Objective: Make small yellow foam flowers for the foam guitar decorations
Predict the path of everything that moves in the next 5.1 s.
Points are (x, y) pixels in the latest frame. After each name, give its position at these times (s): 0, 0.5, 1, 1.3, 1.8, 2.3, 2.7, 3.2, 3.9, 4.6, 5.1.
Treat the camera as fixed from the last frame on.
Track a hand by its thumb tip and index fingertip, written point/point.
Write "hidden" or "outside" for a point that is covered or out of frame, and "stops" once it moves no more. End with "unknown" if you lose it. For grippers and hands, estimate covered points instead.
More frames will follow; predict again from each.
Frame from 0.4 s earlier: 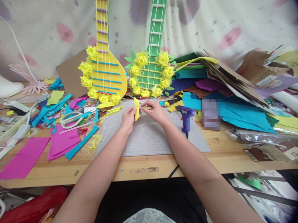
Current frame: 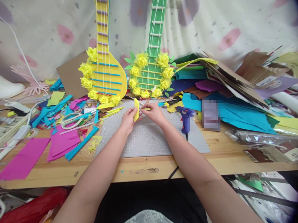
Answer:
yellow foam petal bundle: (136, 110) (137, 110) (138, 108) (136, 109) (134, 110) (132, 108) (131, 103) (130, 103) (137, 109) (136, 111) (132, 116)
small clear tape roll: (147, 110) (146, 110) (146, 111) (144, 112) (140, 114) (137, 116) (133, 113) (133, 112) (142, 109) (140, 110) (139, 117)
white-handled scissors: (76, 120) (76, 120) (76, 120) (76, 120) (76, 120) (76, 120) (76, 120) (76, 120) (76, 120) (86, 114) (89, 93)
left hand: (137, 108)/(137, 109) (138, 108)/(139, 108) (138, 107)/(139, 109) (138, 108)/(138, 109) (136, 107)/(136, 110) (135, 107)/(134, 109) (132, 105)/(132, 106) (130, 104)/(130, 105) (109, 102)/(109, 100) (92, 112)/(92, 108) (95, 81)/(94, 76)
right hand: (142, 109)/(141, 110) (140, 110)/(141, 110) (138, 111)/(140, 110) (138, 111)/(140, 110) (142, 109)/(142, 109) (142, 110)/(142, 111) (148, 107)/(147, 107) (145, 107)/(143, 107) (143, 107)/(141, 107) (142, 109)/(140, 108) (142, 108)/(140, 109)

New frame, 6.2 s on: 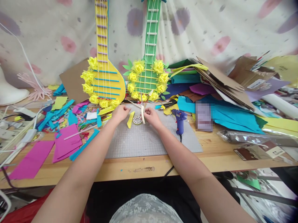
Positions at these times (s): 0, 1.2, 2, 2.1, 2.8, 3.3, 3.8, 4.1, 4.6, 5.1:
yellow foam petal bundle: (130, 120) (135, 116) (133, 114) (133, 114) (132, 113) (132, 113) (132, 113) (130, 112) (130, 111) (128, 110)
white-handled scissors: (142, 111) (141, 110) (145, 107) (148, 109) (150, 118) (148, 118) (148, 118) (147, 115) (144, 111) (153, 112)
right hand: (141, 113)/(142, 112) (142, 114)/(145, 110) (143, 110)/(148, 109) (144, 111)/(150, 110) (148, 124)/(154, 124) (147, 122)/(153, 123) (148, 124)/(153, 123) (146, 119)/(151, 120) (149, 113)/(148, 109) (134, 112)/(135, 107)

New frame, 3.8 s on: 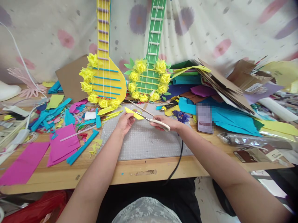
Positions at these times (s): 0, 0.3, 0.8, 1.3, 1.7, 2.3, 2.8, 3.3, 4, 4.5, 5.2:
yellow foam petal bundle: (134, 114) (132, 113) (132, 112) (130, 111) (138, 117) (139, 123) (139, 123) (139, 123) (139, 123) (139, 123) (136, 120)
small clear tape roll: hidden hidden hidden hidden (136, 112) (136, 115) (138, 113) (137, 114) (165, 97) (171, 96) (170, 97)
white-handled scissors: (151, 120) (150, 116) (146, 113) (153, 113) stops
left hand: (134, 114)/(134, 111) (131, 113)/(130, 111) (132, 112)/(129, 111) (135, 113)/(130, 112) (131, 111)/(127, 109) (136, 113)/(130, 110) (135, 112)/(129, 111) (137, 112)/(130, 111) (128, 108)/(127, 111) (128, 108)/(127, 111) (137, 121)/(136, 120)
right hand: (150, 126)/(155, 125) (148, 120)/(153, 121) (150, 114)/(150, 110) (135, 113)/(137, 107) (138, 117)/(141, 112) (135, 119)/(136, 116) (137, 119)/(138, 115) (137, 119)/(138, 115) (163, 95)/(166, 96) (161, 99)/(161, 94) (142, 119)/(141, 118)

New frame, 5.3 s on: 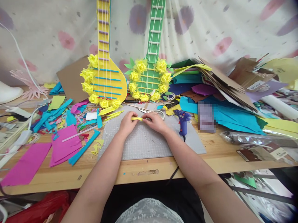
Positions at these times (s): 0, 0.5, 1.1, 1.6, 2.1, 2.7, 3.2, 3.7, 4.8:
yellow foam petal bundle: (137, 118) (142, 111) (139, 112) (139, 112) (138, 113) (140, 116) (141, 115) (141, 120) (139, 116)
left hand: (137, 120)/(137, 117) (137, 116)/(134, 108) (137, 116)/(135, 108) (136, 116)/(133, 109) (135, 115)/(132, 109) (138, 116)/(137, 115) (137, 116)/(139, 113) (137, 115)/(140, 114) (108, 103)/(109, 102)
right hand: (143, 120)/(142, 119) (146, 113)/(145, 114) (142, 116)/(142, 116) (143, 117)/(142, 116) (144, 117)/(143, 116) (142, 117)/(141, 115) (144, 117)/(140, 116) (143, 120)/(140, 112) (143, 119)/(140, 115)

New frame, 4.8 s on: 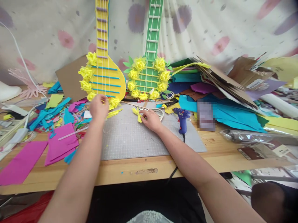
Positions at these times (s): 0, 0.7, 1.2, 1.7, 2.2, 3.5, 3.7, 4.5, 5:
thin wooden stick: hidden (93, 104) (126, 111) (135, 116) (138, 114) hidden hidden hidden hidden
left hand: (106, 101)/(107, 100) (95, 102)/(95, 102) (128, 109)/(126, 109) (137, 117)/(136, 116) (134, 115)/(134, 115) (142, 124)/(138, 112) (140, 123)/(138, 112) (133, 122)/(137, 113) (136, 120)/(136, 114)
right hand: (142, 118)/(139, 113) (142, 118)/(139, 113) (141, 118)/(139, 114) (140, 116)/(137, 111) (144, 112)/(143, 114) (151, 115)/(145, 111) (146, 114)/(144, 111) (144, 119)/(139, 111) (138, 121)/(138, 113)

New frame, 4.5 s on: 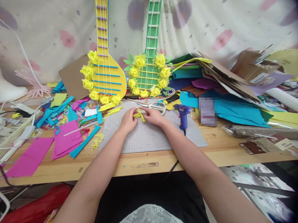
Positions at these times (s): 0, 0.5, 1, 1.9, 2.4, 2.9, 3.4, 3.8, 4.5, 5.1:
yellow foam guitar: (105, 74) (105, 74) (105, 74) (105, 74) (105, 74) (102, 66) (108, 55) (110, 62) (106, 74) (106, 74)
left hand: (134, 119)/(138, 109) (137, 116)/(137, 110) (136, 115)/(135, 112) (137, 111)/(135, 108) (124, 110)/(127, 107) (128, 110)/(127, 105) (118, 111)/(115, 112) (115, 106)/(114, 108) (109, 104)/(110, 104) (123, 105)/(122, 104)
right hand: (145, 116)/(140, 108) (139, 117)/(139, 110) (139, 117)/(139, 112) (143, 113)/(142, 110) (126, 92)/(126, 94) (122, 81)/(124, 84) (129, 74)/(129, 79) (129, 80)/(129, 83) (132, 90)/(133, 92) (134, 96)/(133, 90)

